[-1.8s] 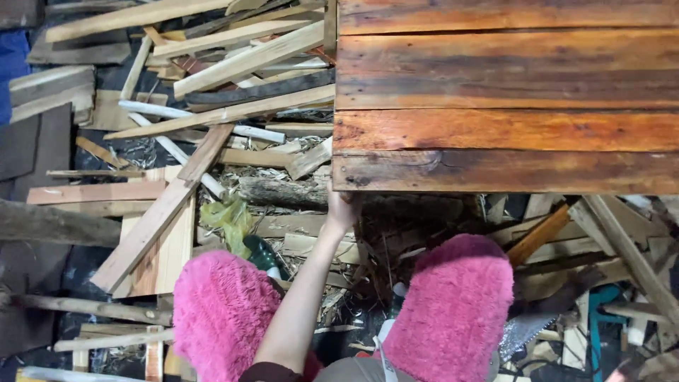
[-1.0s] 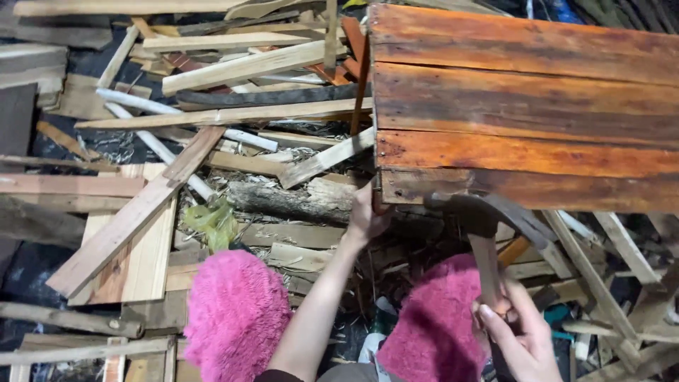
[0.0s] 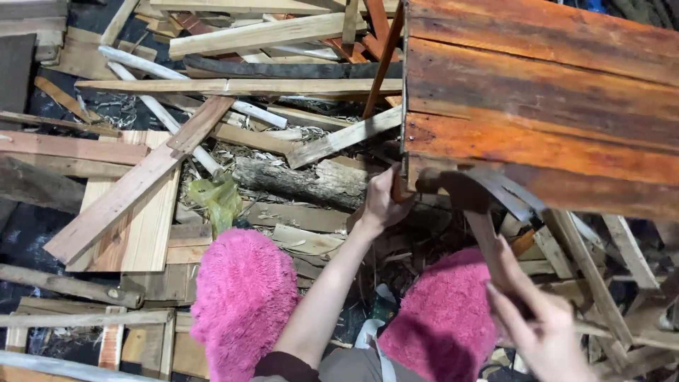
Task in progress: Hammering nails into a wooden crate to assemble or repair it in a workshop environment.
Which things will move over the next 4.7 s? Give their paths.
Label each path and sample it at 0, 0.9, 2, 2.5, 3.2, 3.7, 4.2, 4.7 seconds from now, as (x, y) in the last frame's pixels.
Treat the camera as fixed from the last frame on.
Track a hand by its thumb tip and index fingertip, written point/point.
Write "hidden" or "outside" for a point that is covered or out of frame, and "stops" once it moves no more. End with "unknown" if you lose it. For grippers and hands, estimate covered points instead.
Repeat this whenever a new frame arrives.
claw hammer: (488, 239) (470, 311) (368, 293) stops
yellow-green plastic bag: (215, 201) (215, 201) (215, 201) (215, 201) (215, 201) (215, 201) (226, 192) (251, 199)
short thin wooden stick: (306, 273) (306, 273) (306, 273) (306, 273) (251, 278) (324, 256) (323, 272) (323, 272)
left hand: (415, 190)/(409, 182) (411, 199)/(404, 164) (410, 199)/(405, 164) (394, 211)/(386, 185) (275, 264)/(269, 266) (322, 239)/(321, 229) (239, 206)/(239, 202) (244, 207)/(240, 200)
right hand: (496, 306)/(501, 253) (458, 349)/(454, 335) (426, 219)/(437, 183) (429, 206)/(423, 168) (422, 206)/(420, 166) (427, 204)/(422, 164) (427, 212)/(417, 170) (430, 216)/(425, 175)

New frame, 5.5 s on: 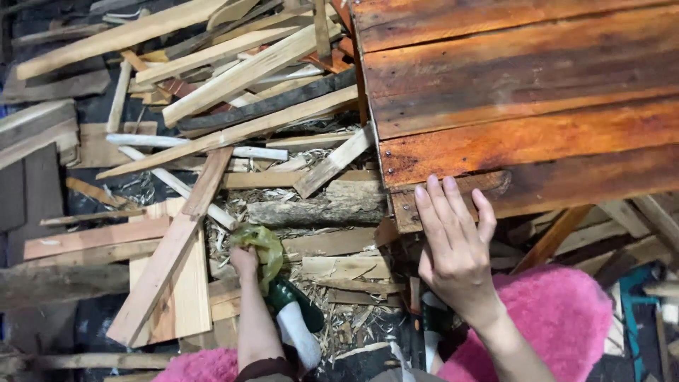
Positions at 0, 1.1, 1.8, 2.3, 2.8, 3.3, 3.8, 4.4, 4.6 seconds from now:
claw hammer: (415, 300) (415, 300) (415, 300) (415, 300) (415, 300) (415, 300) (415, 300) (416, 284) (452, 284)
small metal nail: hidden hidden (375, 208) (385, 189) (394, 185) (402, 189) (396, 184) (390, 179) (393, 178)
left hand: (252, 246)/(247, 246) (249, 204)/(248, 209) (390, 238)/(387, 192) (390, 192)/(392, 177) (393, 193)/(390, 182) (405, 193)/(406, 187) (398, 194)/(397, 187) (398, 187)/(395, 190) (397, 183)/(395, 185)
right hand: (431, 233)/(420, 190) (440, 232)/(418, 189) (433, 236)/(415, 195) (433, 233)/(415, 195) (425, 237)/(417, 195) (430, 233)/(413, 197) (411, 276)/(426, 266) (411, 274)/(410, 273) (445, 266)/(447, 269)

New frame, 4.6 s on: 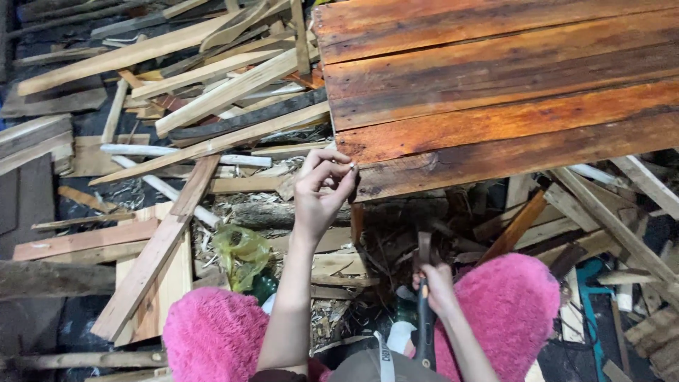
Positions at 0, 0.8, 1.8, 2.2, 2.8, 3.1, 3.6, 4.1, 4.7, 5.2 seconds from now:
claw hammer: (424, 278) (325, 278) (325, 227) (321, 238) (327, 224) (361, 202) (328, 217) (389, 194) (329, 221) (355, 254)
small metal nail: (353, 169) (364, 168) (365, 172) (359, 170) (359, 171) (366, 181) stops
left hand: (354, 170)/(352, 171) (365, 176)/(362, 174) (364, 181)/(358, 175) (366, 175)/(353, 155) (365, 177)/(347, 160) (375, 221)/(347, 179) (378, 216)/(347, 178) (368, 220)/(367, 190) (371, 217)/(369, 192) (375, 225)/(364, 188)
right hand: (418, 261)/(419, 264) (446, 258)/(431, 212) (445, 222)/(428, 189) (450, 239)/(434, 198) (447, 219)/(425, 175) (465, 222)/(442, 173) (459, 225)/(426, 184) (472, 213)/(457, 183) (448, 223)/(436, 207) (446, 244)/(457, 208)

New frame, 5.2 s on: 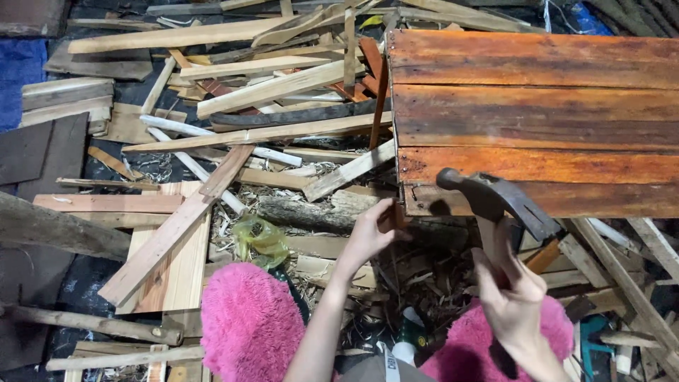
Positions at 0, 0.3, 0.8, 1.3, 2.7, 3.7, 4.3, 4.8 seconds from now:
claw hammer: (494, 242) (486, 245) (480, 248) (480, 247) (481, 242) (539, 234) (484, 226) (482, 228)
left hand: (403, 236)/(397, 200) (409, 205)/(391, 171) (423, 189)/(413, 180) (418, 184)/(413, 184) (402, 231)/(400, 194) (395, 233)/(398, 195) (408, 251)/(397, 193) (351, 197)/(379, 189)
right hand: (477, 264)/(496, 231) (475, 261)/(494, 233) (470, 262)/(492, 231) (467, 262)/(492, 228) (474, 261)/(491, 235) (531, 253)/(537, 199) (475, 239)/(498, 201) (471, 241)/(496, 203)

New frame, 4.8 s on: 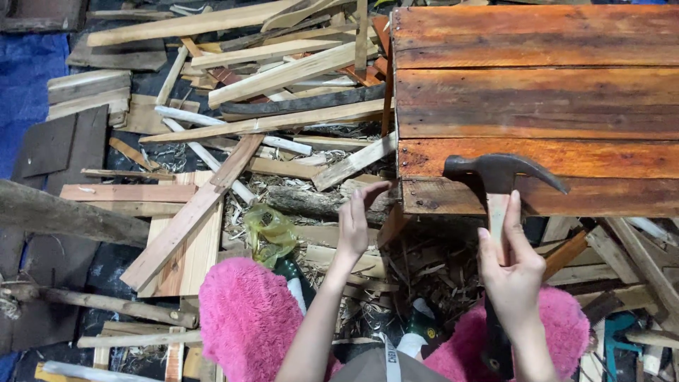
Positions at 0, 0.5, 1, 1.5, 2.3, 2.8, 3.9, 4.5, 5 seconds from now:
claw hammer: (498, 225) (498, 227) (498, 226) (497, 228) (502, 229) (499, 228) (496, 231) (499, 230) (512, 241)
small metal nail: hidden hidden hidden hidden (367, 208) hidden (419, 196) stops
left hand: (357, 190)/(387, 181) (345, 186)/(365, 167) (365, 205)/(382, 200) (344, 199)/(380, 202) (356, 202)/(358, 181) (374, 210)/(382, 191) (417, 198)/(414, 189) (415, 202)/(413, 193) (412, 208)/(413, 196)
right hand: (485, 239)/(514, 198) (483, 238)/(514, 198) (484, 239)/(514, 198) (485, 241)/(515, 201) (487, 241)/(521, 205) (484, 236)/(518, 202) (483, 240)/(514, 207) (487, 243)/(518, 202) (527, 291)/(512, 243)

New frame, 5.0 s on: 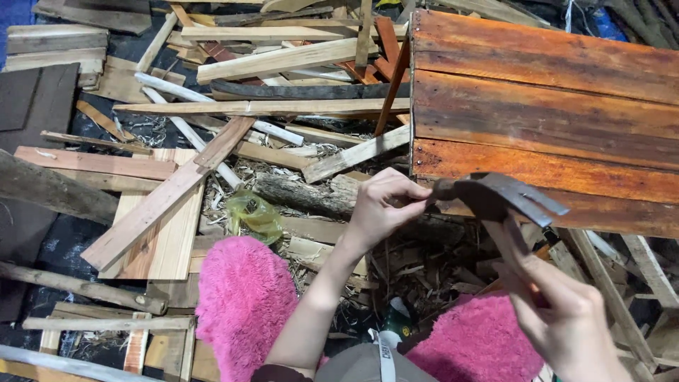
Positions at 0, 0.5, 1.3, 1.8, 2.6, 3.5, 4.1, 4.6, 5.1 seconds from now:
claw hammer: (511, 244) (511, 238) (513, 241) (539, 242) (509, 246) (530, 229) (514, 236) (525, 231) (510, 245)
left hand: (423, 205)/(426, 193) (423, 204)/(425, 193) (418, 226)/(406, 178) (412, 226)/(410, 191) (436, 203)/(432, 202) (434, 201)/(434, 198) (438, 202)/(431, 203) (432, 202)/(430, 202) (416, 225)/(408, 181)
right hand: (520, 291)/(513, 246) (525, 279)/(517, 247) (516, 279)/(513, 240) (539, 288)/(536, 248) (506, 281)/(504, 248) (528, 271)/(530, 221) (514, 282)/(518, 241) (520, 274)/(523, 236) (512, 286)/(518, 248)

